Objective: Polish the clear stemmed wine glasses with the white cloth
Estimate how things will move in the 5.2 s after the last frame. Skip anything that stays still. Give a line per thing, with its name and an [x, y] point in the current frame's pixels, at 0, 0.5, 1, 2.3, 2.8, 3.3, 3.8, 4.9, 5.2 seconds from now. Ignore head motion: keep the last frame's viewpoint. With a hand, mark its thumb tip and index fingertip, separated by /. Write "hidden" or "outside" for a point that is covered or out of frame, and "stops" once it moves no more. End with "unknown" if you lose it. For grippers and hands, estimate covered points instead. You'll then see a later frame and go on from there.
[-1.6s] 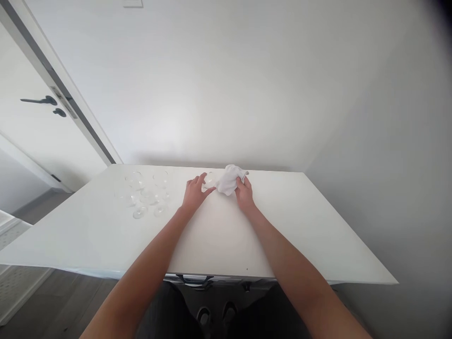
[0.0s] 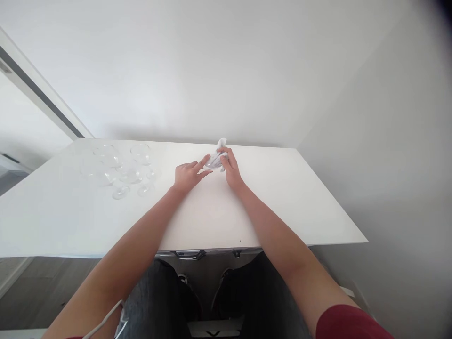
white cloth: [218, 156] [217, 159] [216, 160] [232, 150] [213, 151] [216, 158] [216, 159] [223, 157] [216, 166]
clear stemmed wine glass: [211, 163] [212, 164] [210, 165] [204, 160] [206, 158] [210, 161] [209, 163] [214, 172] [211, 167]
left hand: [211, 170]/[206, 159] [212, 172]/[207, 159] [210, 172]/[206, 159] [208, 168]/[201, 157] [206, 164]/[203, 162] [211, 169]/[204, 180] [208, 164]/[207, 180] [210, 168]/[212, 181] [206, 163]/[209, 178]
right hand: [222, 156]/[217, 151] [225, 154]/[219, 148] [222, 152]/[216, 149] [235, 148]/[237, 148] [217, 158]/[217, 150] [209, 164]/[207, 155] [209, 163]/[207, 158] [227, 152]/[228, 150] [226, 151]/[213, 148]

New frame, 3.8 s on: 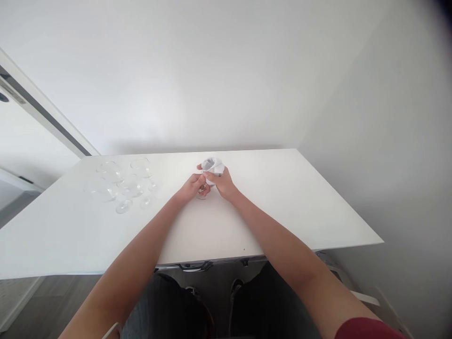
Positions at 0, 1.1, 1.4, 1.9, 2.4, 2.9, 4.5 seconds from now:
white cloth: [214, 168] [221, 165] [215, 174] [214, 175] [219, 170] [211, 176] [211, 170]
clear stemmed wine glass: [208, 171] [214, 180] [211, 176] [210, 177] [191, 163] [187, 164] [207, 168]
left hand: [206, 173]/[207, 189] [208, 177]/[212, 189] [204, 173]/[209, 186] [210, 175]/[211, 191] [202, 168]/[196, 172] [201, 169]/[193, 172] [207, 170]/[206, 183]
right hand: [206, 172]/[205, 167] [224, 160]/[226, 157] [223, 159]/[210, 157] [222, 158]/[211, 161] [229, 158]/[223, 148] [228, 155]/[225, 152] [211, 164]/[212, 156]

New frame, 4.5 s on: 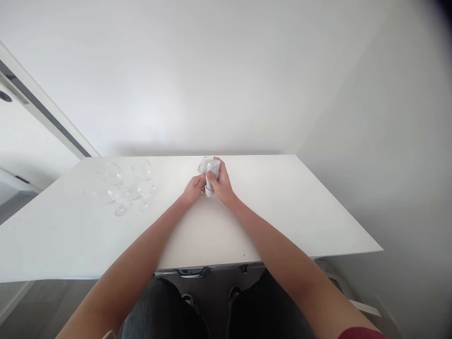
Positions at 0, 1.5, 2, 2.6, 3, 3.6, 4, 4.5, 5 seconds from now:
white cloth: [212, 173] [221, 172] [220, 174] [211, 177] [209, 180] [202, 186] [202, 188] [208, 189] [200, 189]
clear stemmed wine glass: [208, 171] [215, 173] [215, 178] [204, 173] [203, 168] [196, 172] stops
left hand: [208, 174]/[207, 187] [215, 180]/[212, 194] [212, 181]/[209, 196] [211, 179]/[212, 175] unknown
right hand: [212, 168]/[213, 160] [234, 157]/[216, 160] [222, 166]/[214, 164] [217, 163]/[207, 169] [206, 170]/[206, 176] [195, 180]/[202, 185] [195, 180]/[201, 185] [200, 179]/[199, 189] [196, 182]/[199, 186]

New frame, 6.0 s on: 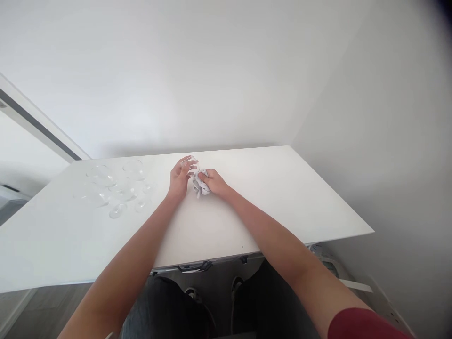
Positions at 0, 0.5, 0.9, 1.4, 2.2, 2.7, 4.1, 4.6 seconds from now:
white cloth: [201, 183] [211, 174] [217, 169] [214, 179] [203, 185] [207, 199] [175, 175] [196, 183]
clear stemmed wine glass: [192, 169] [195, 166] [194, 162] [196, 164] [182, 165] [197, 164] [244, 156] [244, 156]
clear stemmed wine glass: [136, 171] [136, 171] [136, 171] [136, 171] [136, 171] [136, 171] [162, 155] [174, 166]
left hand: [187, 162]/[191, 158] [195, 172]/[191, 157] [192, 168]/[188, 155] [192, 167]/[190, 155] [182, 163]/[177, 151] [194, 167]/[185, 152] [170, 162]/[182, 165] [164, 160]/[171, 162]
right hand: [197, 170]/[201, 178] [211, 160]/[209, 165] [216, 159]/[216, 164] [213, 165]/[211, 171] [201, 183]/[194, 177] [201, 190]/[197, 182] [168, 164]/[166, 163] [190, 168]/[189, 162]

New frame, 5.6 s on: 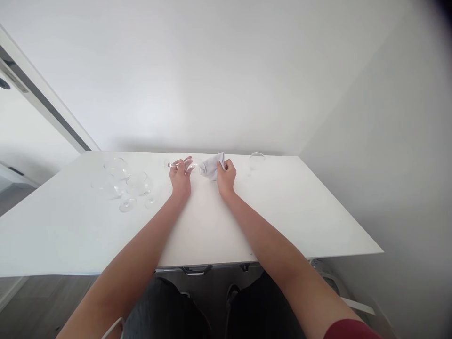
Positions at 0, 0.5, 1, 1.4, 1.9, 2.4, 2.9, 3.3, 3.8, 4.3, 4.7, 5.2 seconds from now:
white cloth: [213, 167] [205, 168] [193, 172] [195, 169] [203, 167] [202, 165] [206, 166] [202, 166] [202, 165] [219, 162] [221, 158] [211, 164]
clear stemmed wine glass: [188, 167] [189, 166] [189, 166] [190, 165] [199, 161] [198, 161] [200, 163] [197, 162] [198, 162] [210, 162] [217, 163] [204, 163]
left hand: [181, 159]/[183, 162] [188, 159]/[185, 162] [186, 159]/[190, 161] [186, 159]/[192, 160] [193, 162]/[196, 157] [195, 161]/[199, 157] [199, 164]/[199, 157] [199, 164]/[201, 160] [199, 164]/[200, 158] [201, 164]/[203, 159] [212, 175]/[213, 179] [208, 167]/[208, 176]
right hand: [221, 163]/[226, 169] [208, 167]/[211, 164] [200, 179]/[200, 156] [203, 181]/[194, 158] [203, 175]/[209, 152] [204, 172]/[210, 152] [208, 168]/[214, 153] [202, 172]/[207, 152] [205, 169]/[209, 152] [222, 159]/[225, 151] [227, 158]/[230, 153] [218, 160]/[214, 159]

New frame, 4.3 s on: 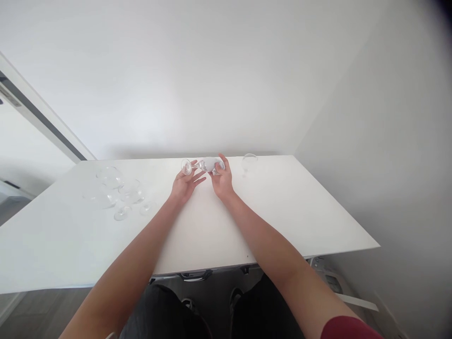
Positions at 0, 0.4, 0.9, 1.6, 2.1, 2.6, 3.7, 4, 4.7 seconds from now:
white cloth: [213, 166] [214, 161] [205, 169] [209, 166] [203, 166] [207, 167] [211, 173] [209, 171] [203, 170]
clear stemmed wine glass: [203, 167] [209, 167] [197, 168] [205, 171] [203, 172] [203, 173] [210, 176] [206, 176] [201, 171]
left hand: [194, 169]/[197, 164] [206, 179]/[207, 183] [201, 172]/[202, 180] [209, 177]/[208, 187] [207, 181]/[203, 187] [209, 181]/[207, 190] [214, 188]/[207, 197] [209, 182]/[206, 194] [203, 174]/[212, 190]
right hand: [215, 163]/[218, 155] [220, 161]/[223, 156] [211, 164]/[208, 163] [216, 160]/[208, 161] [208, 162]/[202, 160] [212, 160]/[203, 162] [208, 166]/[206, 168] [214, 157]/[201, 167] [207, 164]/[199, 180]

